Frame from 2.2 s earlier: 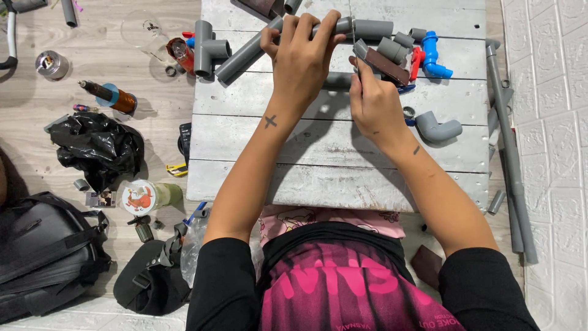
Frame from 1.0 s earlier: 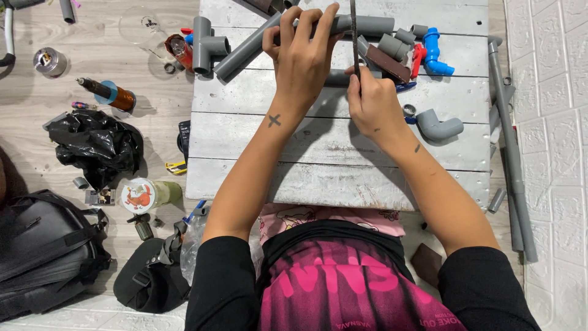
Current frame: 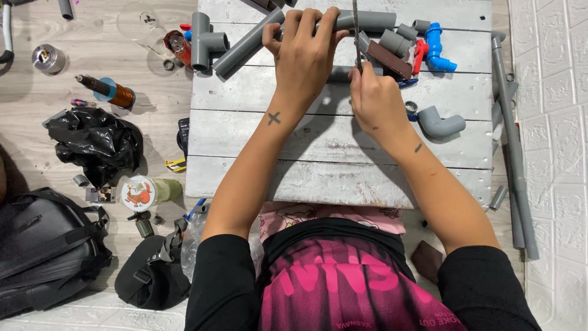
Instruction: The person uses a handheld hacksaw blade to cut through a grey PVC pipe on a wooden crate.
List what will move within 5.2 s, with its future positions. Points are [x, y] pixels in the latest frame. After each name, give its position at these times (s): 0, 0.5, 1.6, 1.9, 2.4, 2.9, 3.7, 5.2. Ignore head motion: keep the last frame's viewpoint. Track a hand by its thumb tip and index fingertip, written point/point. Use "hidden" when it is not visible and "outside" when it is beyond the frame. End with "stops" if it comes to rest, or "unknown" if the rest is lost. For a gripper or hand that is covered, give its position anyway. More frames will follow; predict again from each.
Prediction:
hacksaw blade: [356, 34] [357, 31] [357, 25] [356, 23] [353, 20] [354, 20] [335, 19] [338, 19]
short grey PVC pipe: [320, 24] [320, 22] [320, 22] [320, 21] [317, 20] [317, 20] [301, 21] [302, 19]
left hand: [347, 23]/[333, 6] [344, 22]/[333, 6] [350, 25]/[340, 7] [349, 25]/[339, 7] [343, 22]/[334, 3] [344, 20]/outside [325, 18]/[313, 7] [328, 15]/[314, 9]
right hand: [355, 75]/[354, 77] [356, 74]/[355, 75] [356, 73]/[356, 75] [355, 72]/[356, 74] [354, 72]/[354, 74] [355, 67]/[359, 70] [341, 62]/[351, 69] [343, 59]/[351, 69]

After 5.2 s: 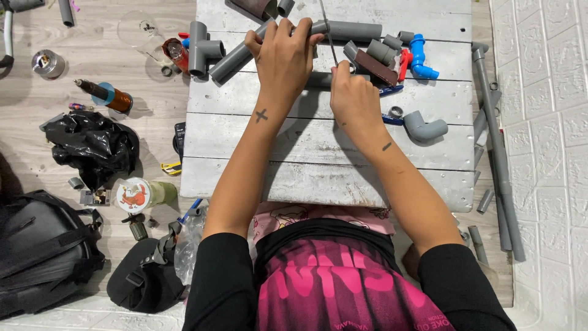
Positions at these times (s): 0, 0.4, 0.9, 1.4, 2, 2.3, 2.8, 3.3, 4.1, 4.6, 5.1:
hacksaw blade: [329, 33] [332, 34] [296, 51] [313, 44] [315, 43] [296, 48] [326, 38] [351, 32] [294, 48] [331, 34] [330, 36]
short grey PVC pipe: [296, 33] [300, 40] [235, 16] [271, 20] [277, 22] [241, 14] [290, 23] [318, 47] [241, 16] [299, 39] [298, 39]
left hand: [320, 30]/[307, 24] [326, 39]/[312, 31] [261, 7]/[251, 0] [295, 16]/[283, 6] [299, 20]/[287, 8] [260, 2]/outside [312, 20]/[299, 8] [343, 49]/[330, 36] [264, 7]/[251, 0] [322, 32]/[307, 24] [325, 37]/[311, 28]
right hand: [334, 70]/[341, 79] [336, 69]/[345, 76] [315, 98]/[327, 101] [329, 82]/[337, 83] [327, 80]/[336, 84] [318, 94]/[330, 99] [334, 75]/[341, 78] [345, 66]/[352, 65] [316, 93]/[326, 97] [335, 70]/[341, 75] [334, 70]/[341, 75]

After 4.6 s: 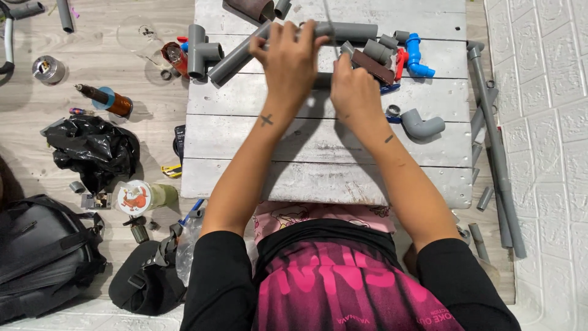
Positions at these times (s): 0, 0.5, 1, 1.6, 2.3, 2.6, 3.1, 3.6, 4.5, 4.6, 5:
hacksaw blade: [332, 30] [331, 32] [330, 32] [308, 37] [295, 39] [302, 33] [305, 36] [299, 40] [322, 35] [308, 41] [320, 37]
short grey PVC pipe: [300, 35] [298, 35] [298, 35] [267, 25] [251, 19] [252, 14] [262, 12] [249, 10] [288, 28] [265, 20] [285, 27]
left hand: [323, 29]/[307, 20] [325, 33]/[311, 25] [326, 35]/[311, 27] [289, 14]/[276, 9] [274, 10]/[262, 7] [276, 1]/outside [284, 3]/outside outside [309, 23]/[293, 11] [291, 14]/[277, 8] [311, 25]/[295, 11]
right hand: [336, 67]/[341, 71] [335, 67]/[342, 72] [334, 67]/[341, 74] [324, 79]/[334, 85] [320, 92]/[330, 96] [327, 81]/[335, 85] [325, 80]/[332, 81] [325, 85]/[333, 85] [332, 79]/[339, 83] [325, 88]/[335, 89] [331, 78]/[340, 83]

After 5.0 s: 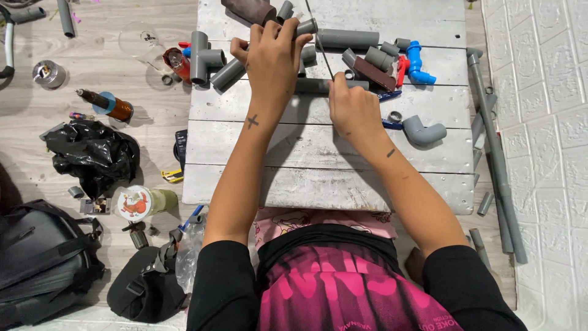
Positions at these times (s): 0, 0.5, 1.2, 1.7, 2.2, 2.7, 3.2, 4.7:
hacksaw blade: [321, 44] [305, 49] [339, 36] [335, 34] [335, 43] [336, 36] [343, 40] [333, 39]
short grey PVC pipe: [286, 35] [266, 28] [310, 41] [313, 51] [276, 30] [315, 57] [324, 58] [306, 49]
left hand: [311, 32]/[296, 20] [287, 21]/[272, 14] [327, 43]/[319, 27] [326, 50]/[315, 42] [289, 27]/[279, 36] [329, 52]/[313, 53] [334, 54]/[322, 56] [319, 50]/[309, 36]
right hand: [332, 84]/[340, 89] [325, 92]/[334, 98] [349, 76]/[355, 76] [361, 73]/[363, 71] [371, 72]/[378, 75] [364, 73]/[367, 73] [362, 76]/[365, 73] [354, 85]/[358, 88]

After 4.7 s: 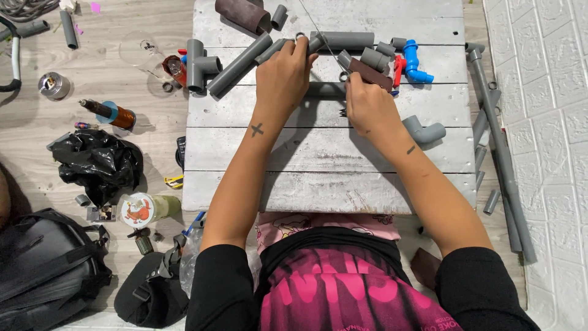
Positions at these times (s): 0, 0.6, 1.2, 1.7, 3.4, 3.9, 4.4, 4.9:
hacksaw blade: [325, 42] [324, 43] [323, 43] [318, 55] [337, 72] [344, 69] [326, 44] [323, 48]
short grey PVC pipe: [299, 53] [299, 56] [297, 57] [298, 75] [306, 79] [312, 73] [296, 49] [285, 43]
left hand: [312, 53]/[301, 40] [302, 52]/[294, 24] [316, 54]/[304, 43] [313, 74]/[304, 71] [418, 89]/[456, 93] [339, 60]/[342, 46] [319, 47]/[313, 29] [304, 39]/[299, 20]
right hand: [349, 86]/[354, 88] [349, 86]/[354, 89] [347, 88]/[353, 92] [342, 105]/[354, 112] outside/[582, 114] [368, 100]/[369, 98] [360, 80]/[364, 86] [343, 87]/[346, 84]

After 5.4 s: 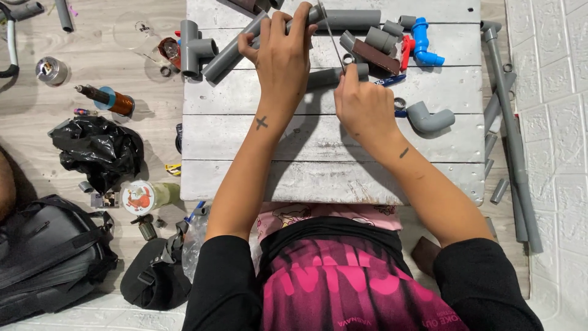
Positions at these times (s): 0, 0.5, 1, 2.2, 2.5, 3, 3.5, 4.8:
hacksaw blade: [332, 35] [328, 33] [324, 38] [326, 35] [327, 38] [322, 37] [312, 40] [333, 34]
short grey PVC pipe: [288, 27] [289, 25] [282, 25] [287, 22] [289, 28] [281, 22] [259, 15] [297, 27]
left hand: [314, 20]/outside [313, 19]/[303, 3] [301, 16]/outside [305, 17]/[299, 1] [310, 22]/[303, 6] [296, 13]/outside [293, 11]/outside [317, 25]/[310, 4]

